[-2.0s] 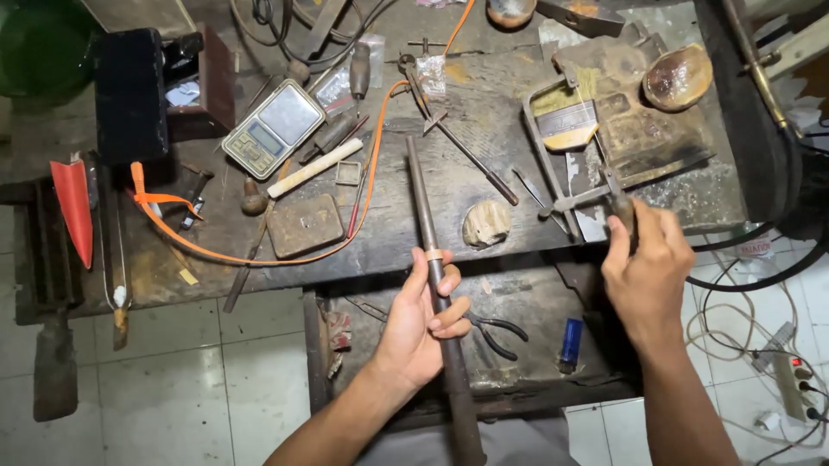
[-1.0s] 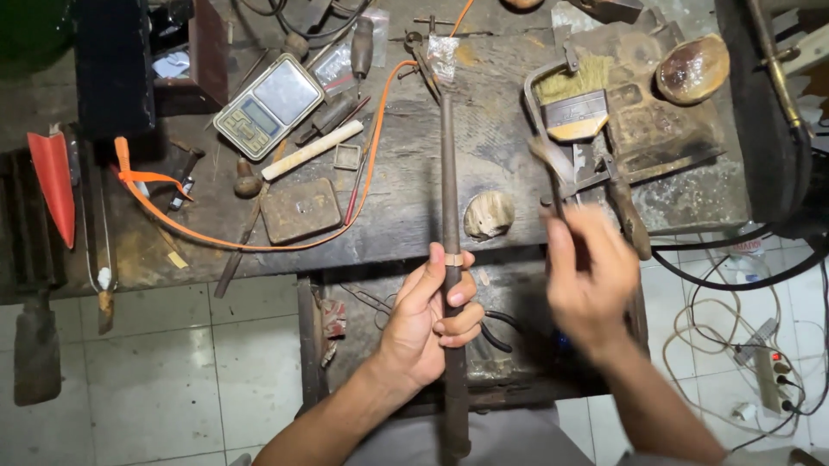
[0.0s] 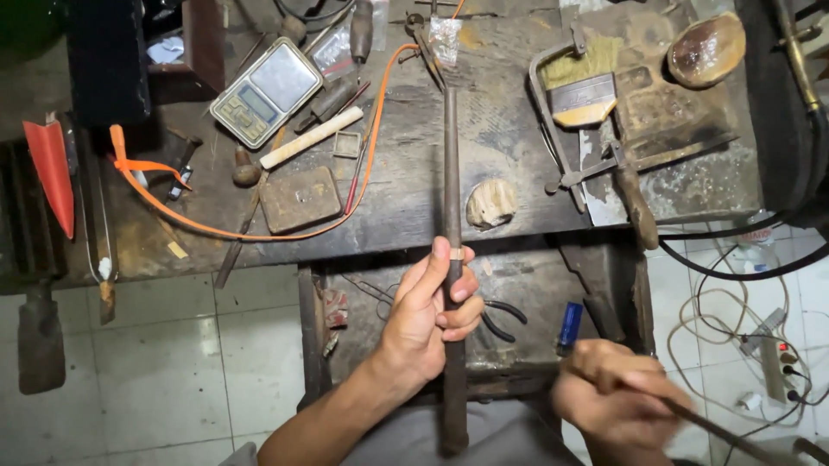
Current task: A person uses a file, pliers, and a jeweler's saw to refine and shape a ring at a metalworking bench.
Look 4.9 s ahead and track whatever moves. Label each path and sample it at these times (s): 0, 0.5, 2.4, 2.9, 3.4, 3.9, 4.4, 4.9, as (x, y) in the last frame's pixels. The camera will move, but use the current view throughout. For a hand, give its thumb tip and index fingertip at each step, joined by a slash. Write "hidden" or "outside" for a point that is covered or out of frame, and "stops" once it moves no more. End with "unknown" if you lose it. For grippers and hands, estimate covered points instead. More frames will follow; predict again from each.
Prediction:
tapered steel ring mandrel: (453, 272) (458, 277) (463, 287) stops
wide metal ring band: (456, 254) (460, 260) (463, 269) stops
small jeweler's hammer: (706, 425) (601, 344) (536, 323) (518, 309) (520, 316) (562, 343) (599, 385) (570, 329)
left hand: (438, 240)/(472, 256) (443, 246)/(475, 264) (450, 253)/(468, 279) (451, 254)/(475, 279) (447, 251)/(477, 270) stops
right hand: (657, 405)/(637, 379) (558, 368)/(573, 326) (536, 344)/(540, 327) (534, 339)/(534, 320) (548, 352)/(547, 335) (554, 354)/(546, 345) (553, 359)/(550, 343) (556, 336)/(555, 322)

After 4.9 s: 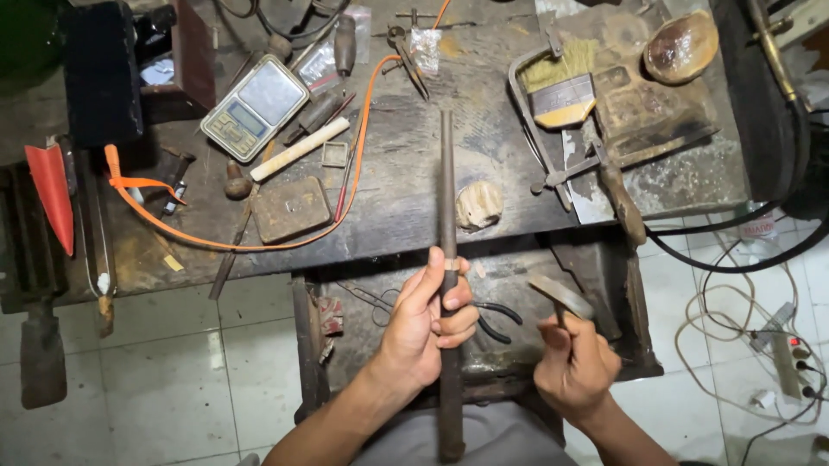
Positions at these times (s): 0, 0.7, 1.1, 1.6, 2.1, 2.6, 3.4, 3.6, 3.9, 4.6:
tapered steel ring mandrel: (449, 285) (473, 283) (773, 102) (710, 84) (698, 110) stops
wide metal ring band: (451, 264) (305, 186) (423, 228) (415, 223) (447, 233) (458, 234) (449, 221) (440, 222) (445, 230) (454, 231)
small jeweler's hammer: (562, 321) (546, 339) outside (770, 131) (528, 163) stops
black-handled pliers: (490, 317) (490, 317) (490, 317) (490, 317) (490, 317) (483, 310) (476, 258) (475, 244) (468, 253) (477, 250)
left hand: (434, 251)/(466, 268) (334, 197)/(323, 182) (441, 242)/(422, 209) (427, 244)/(403, 203) (448, 250)/(447, 218) (454, 247)/(453, 215) (439, 228)/(440, 220) (429, 221)/(436, 214) (445, 237)/(445, 210) (448, 234)/(450, 222)
right hand: (550, 330)/(549, 316) (537, 347)/(560, 339) (752, 204)/(796, 233) (714, 148)/(751, 165) (549, 176)/(554, 172) (484, 333)/(486, 294) (494, 263)/(473, 260) (497, 249)/(481, 244) (476, 258)/(467, 248) (477, 262)/(456, 271)

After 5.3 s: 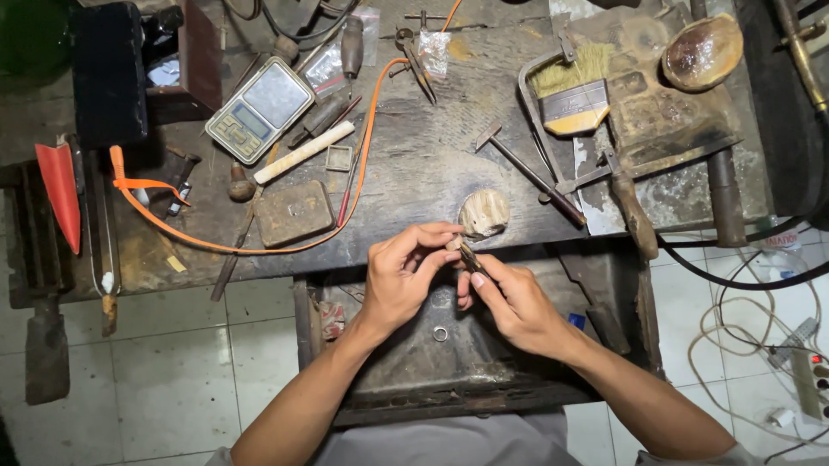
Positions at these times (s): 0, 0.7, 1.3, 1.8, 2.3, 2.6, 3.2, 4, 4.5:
wide metal ring band: (455, 242) (457, 243) (515, 230) (513, 229) (516, 229) (513, 227) (516, 227) (516, 231) (496, 238)
black-handled pliers: (471, 261) (474, 262) (536, 254) (534, 252) (533, 251) (531, 249) (533, 249) (542, 257) (520, 255)
left hand: (461, 248)/(454, 242) (462, 251)/(454, 241) (517, 237)/(504, 183) (514, 233)/(503, 196) (515, 231)/(493, 237) (514, 231)/(489, 242) (515, 227)/(488, 243) (524, 245)/(500, 229) (507, 250)/(510, 211)
right hand: (474, 272)/(455, 274) (475, 270)/(460, 283) (532, 258)/(523, 264) (535, 255)/(539, 276) (533, 254)/(541, 282) (533, 251)/(541, 279) (530, 252)/(539, 274) (534, 255)/(546, 279) (517, 263)/(509, 287)

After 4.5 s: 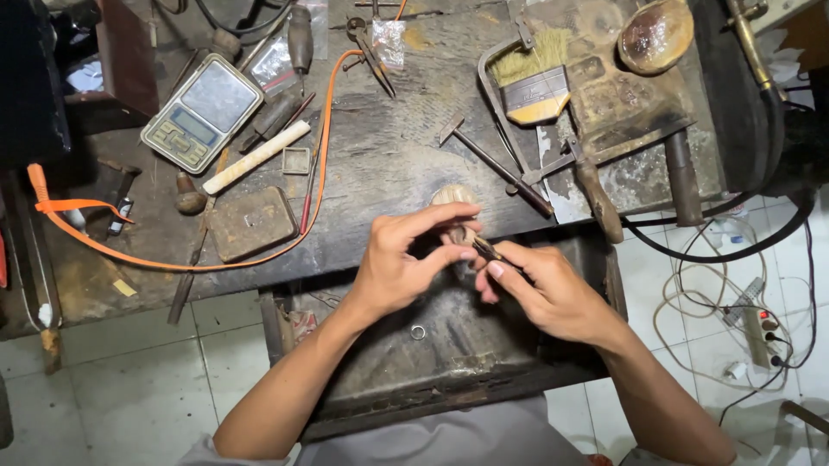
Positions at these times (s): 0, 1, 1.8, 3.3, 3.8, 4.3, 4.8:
wide metal ring band: (465, 237) (458, 213) (459, 216) (466, 225) (473, 247) (444, 213) (451, 218)
black-handled pliers: (490, 254) (476, 236) (474, 236) (476, 246) (492, 263) (479, 243) (466, 251)
left hand: (477, 250)/(477, 209) (458, 223)/(450, 210) (453, 218)/(463, 195) (465, 232)/(459, 223) (476, 264)/(468, 208) (448, 226)/(434, 183) (451, 226)/(449, 190)
right hand: (487, 260)/(481, 285) (477, 248)/(453, 251) (474, 245)/(454, 256) (466, 249)/(455, 263) (478, 259)/(464, 257) (475, 250)/(451, 255) (471, 255)/(446, 261)

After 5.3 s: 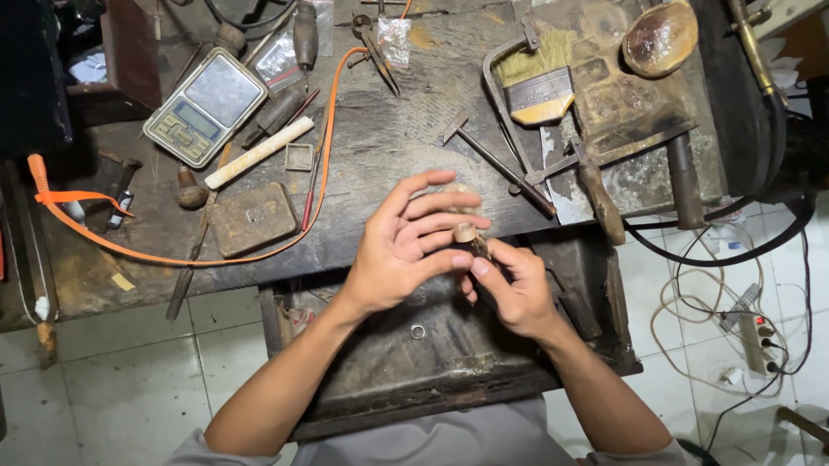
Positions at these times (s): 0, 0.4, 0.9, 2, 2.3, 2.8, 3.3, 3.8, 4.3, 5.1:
wide metal ring band: (464, 234) (448, 220) (454, 227) (465, 245) (464, 247) (466, 247) (460, 240) (459, 239) (451, 233) (447, 228)
left hand: (471, 258)/(453, 178) (452, 228)/(436, 182) (449, 229)/(456, 197) (472, 264)/(467, 203) (471, 267)/(468, 207) (492, 272)/(501, 239) (483, 252)/(490, 235) (486, 258)/(493, 231) (473, 243)/(475, 225) (470, 236)/(469, 221)
right hand: (474, 259)/(459, 271) (472, 251)/(451, 251) (474, 257)/(446, 260) (467, 263)/(456, 270) (468, 265)/(459, 272) (472, 269)/(465, 283) (464, 264)/(456, 273) (466, 263)/(457, 280) (460, 254)/(456, 275) (459, 247)/(456, 271)

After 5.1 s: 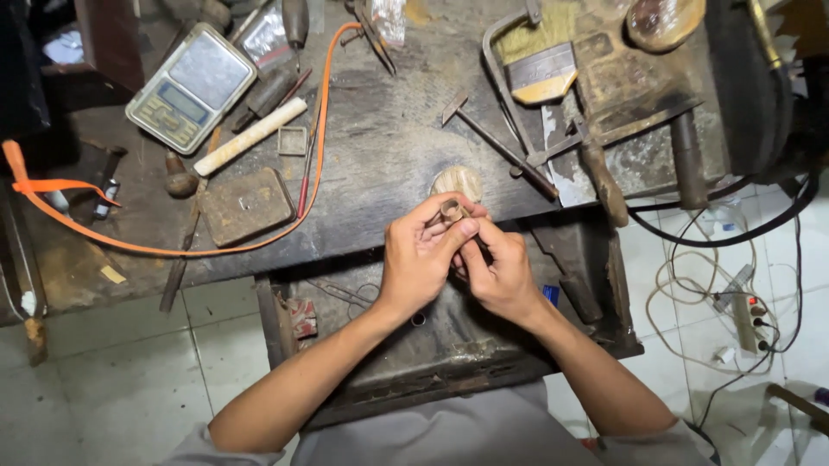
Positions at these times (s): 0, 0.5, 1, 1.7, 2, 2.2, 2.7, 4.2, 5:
wide metal ring band: (451, 211) (457, 206) (454, 214) (454, 215) (453, 217) (454, 216) (454, 210) (453, 213) (450, 189)
black-handled pliers: (475, 242) (479, 229) (479, 245) (472, 246) (470, 247) (471, 247) (482, 237) (477, 241) (476, 222)
left hand: (474, 219)/(473, 204) (468, 211)/(475, 197) (477, 224)/(479, 203) (474, 221)/(473, 207) (473, 222)/(472, 209) (477, 223)/(476, 209) (470, 209)/(479, 203) (472, 218)/(476, 201) (443, 190)/(448, 174)
right hand: (463, 231)/(459, 256) (462, 234)/(454, 252) (462, 232)/(459, 261) (469, 235)/(461, 249) (469, 237)/(459, 241) (468, 237)/(457, 241) (455, 231)/(448, 241) (467, 237)/(457, 248) (470, 228)/(453, 224)

